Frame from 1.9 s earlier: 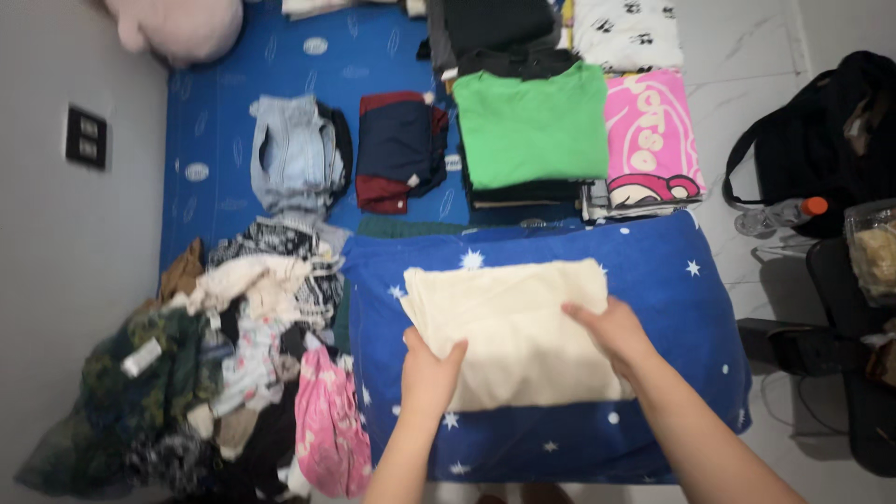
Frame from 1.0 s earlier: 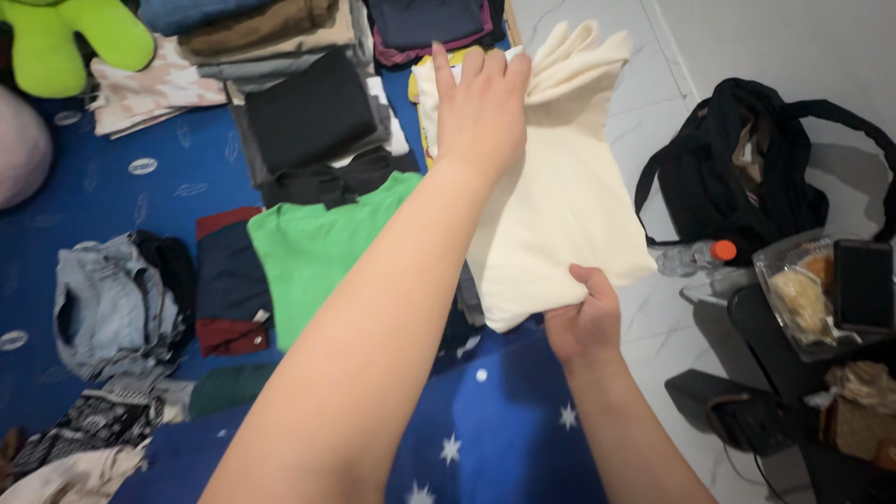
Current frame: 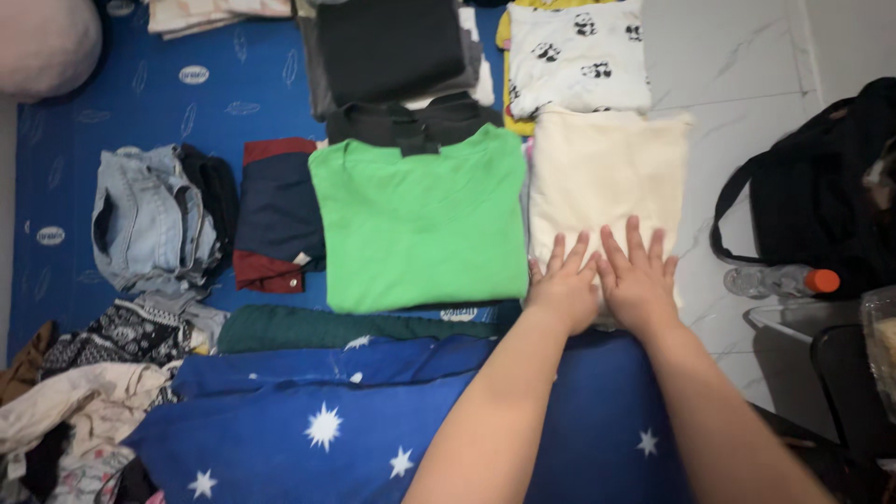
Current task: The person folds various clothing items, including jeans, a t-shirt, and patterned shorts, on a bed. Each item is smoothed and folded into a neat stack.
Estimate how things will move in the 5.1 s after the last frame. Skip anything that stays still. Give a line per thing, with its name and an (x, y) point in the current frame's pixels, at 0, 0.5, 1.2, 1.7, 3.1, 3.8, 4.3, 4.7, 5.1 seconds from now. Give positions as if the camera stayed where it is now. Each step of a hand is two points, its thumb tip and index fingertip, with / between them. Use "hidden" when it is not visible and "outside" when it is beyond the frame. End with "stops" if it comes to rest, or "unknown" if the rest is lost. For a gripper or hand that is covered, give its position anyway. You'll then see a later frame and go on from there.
off-white camisole: (87, 399) (87, 399) (87, 399) (44, 364) hidden hidden hidden hidden hidden
left hand: (596, 288)/(601, 251) (425, 332)/(438, 316) outside outside unknown
right hand: (610, 262)/(627, 226) (462, 267)/(448, 235) (56, 425)/(30, 399) (5, 368)/(26, 363) unknown

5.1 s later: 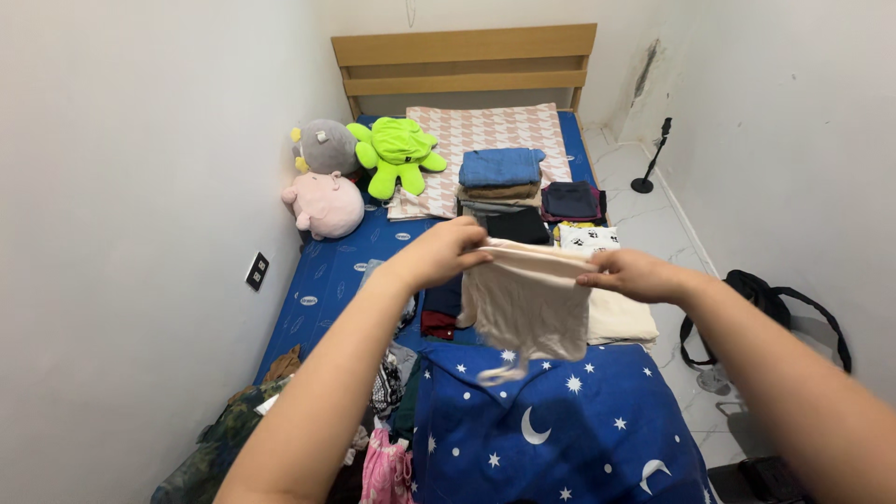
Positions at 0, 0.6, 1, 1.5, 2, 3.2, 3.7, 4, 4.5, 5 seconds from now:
off-white camisole: (529, 297) (523, 276) (521, 295) (520, 372) (518, 361) (531, 246) (518, 205) stops
left hand: (493, 260)/(483, 250) (482, 251)/(477, 242) (485, 319)/(485, 308) (493, 387)/(494, 378) (486, 356)/(476, 357) (504, 239)/(500, 227) (497, 210)/(475, 201) (449, 265)/(441, 258) (336, 393)/(330, 385) (355, 414)/(332, 381)
right hand: (580, 285)/(586, 287) (578, 256)/(583, 248) (587, 325)/(577, 310) (573, 388)/(562, 378) (554, 355)/(557, 356) (553, 239)/(551, 230) (551, 208)/(555, 200) (541, 226)/(539, 222) (404, 336)/(402, 333) (376, 356)/(376, 362)

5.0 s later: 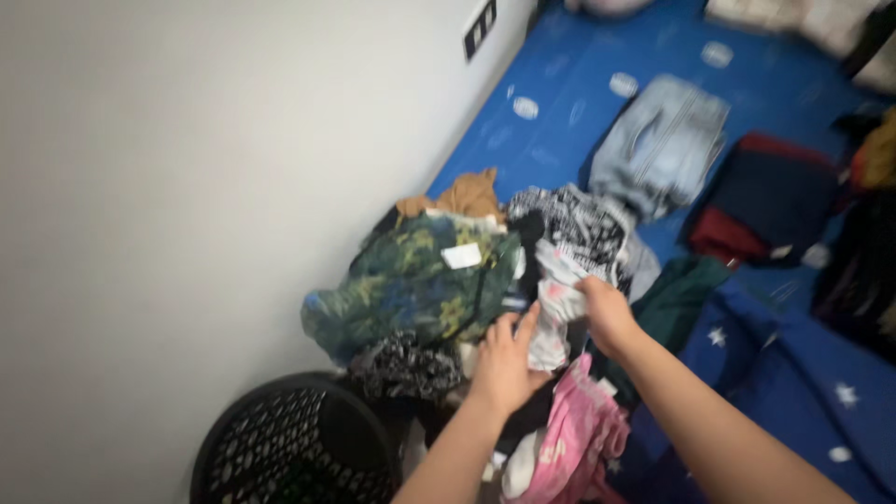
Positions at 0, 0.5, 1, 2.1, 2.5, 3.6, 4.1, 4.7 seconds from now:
watermelon-print striped pants: (557, 305) outside hidden hidden hidden hidden hidden hidden
left hand: (549, 372)/(535, 306) outside unknown
right hand: (584, 282)/(575, 285) outside unknown

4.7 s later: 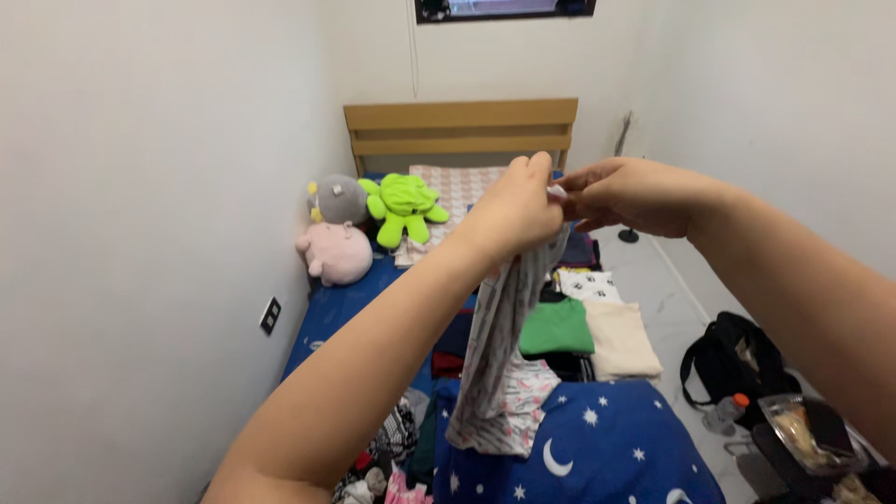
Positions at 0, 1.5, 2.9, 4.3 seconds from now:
watermelon-print striped pants: (507, 336) (522, 218) (496, 337) (552, 311)
left hand: (550, 196)/(542, 182) (450, 116)/(467, 102) (450, 282)/(458, 276) (494, 246)/(498, 216)
right hand: (569, 202)/(548, 200) (678, 118)/(670, 102) (560, 289)/(543, 286) (642, 209)/(642, 202)

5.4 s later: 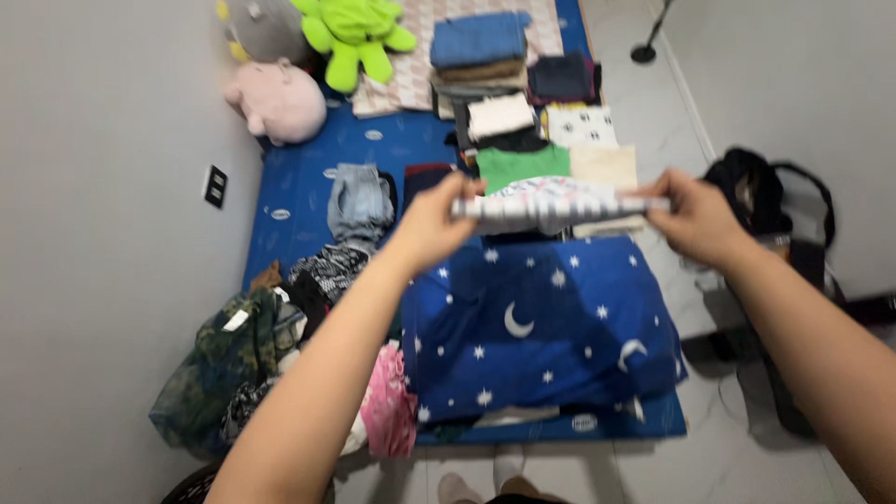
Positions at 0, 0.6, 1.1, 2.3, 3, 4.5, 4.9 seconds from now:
watermelon-print striped pants: (557, 206) (517, 290) (508, 283) (504, 285) (503, 287) (807, 338) (832, 336)
left hand: (473, 220)/(471, 200) (477, 324)/(469, 307) (479, 263)/(457, 266) (479, 286)/(465, 284) (479, 303)/(464, 295) (757, 349)/(734, 341) (785, 344)/(758, 327)
right hand: (647, 214)/(649, 207) (611, 314)/(604, 305) (543, 272)/(560, 266) (529, 287)/(533, 290) (529, 294)/(527, 294) (860, 334)/(835, 312) (876, 331)/(849, 304)

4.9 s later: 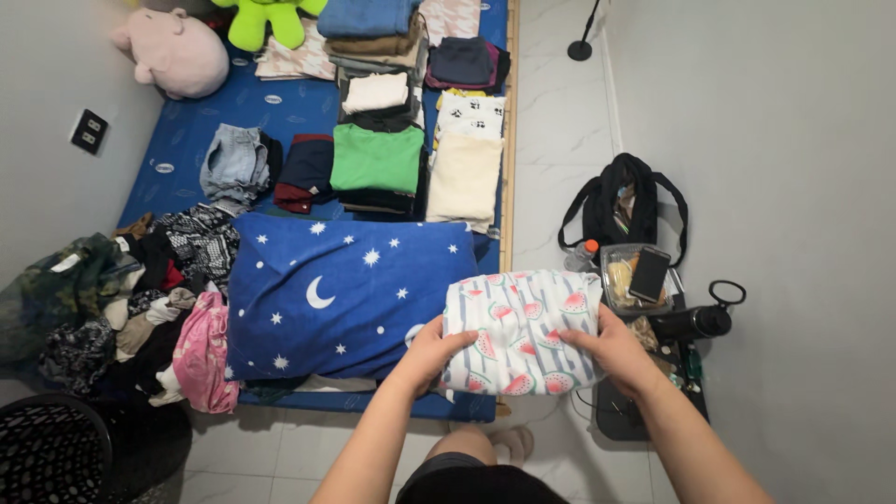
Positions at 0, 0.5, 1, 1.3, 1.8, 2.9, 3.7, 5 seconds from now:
watermelon-print striped pants: (522, 332) (495, 253) (497, 181) (519, 103) (497, 22) (476, 58) stops
left hand: (473, 333)/(474, 316) (443, 255)/(445, 241) (461, 193)/(456, 177) (487, 116)/(473, 99) (469, 25)/(460, 19) (455, 69)/(449, 62) (346, 263)/(334, 251) (211, 426)/(177, 409)
right hand: (561, 332)/(563, 306) (540, 253)/(543, 228) (532, 172)/(530, 157) (547, 91)/(548, 79) (512, 20)/(513, 7) (487, 85)/(495, 69) (439, 185)/(441, 160) (304, 306)/(302, 275)

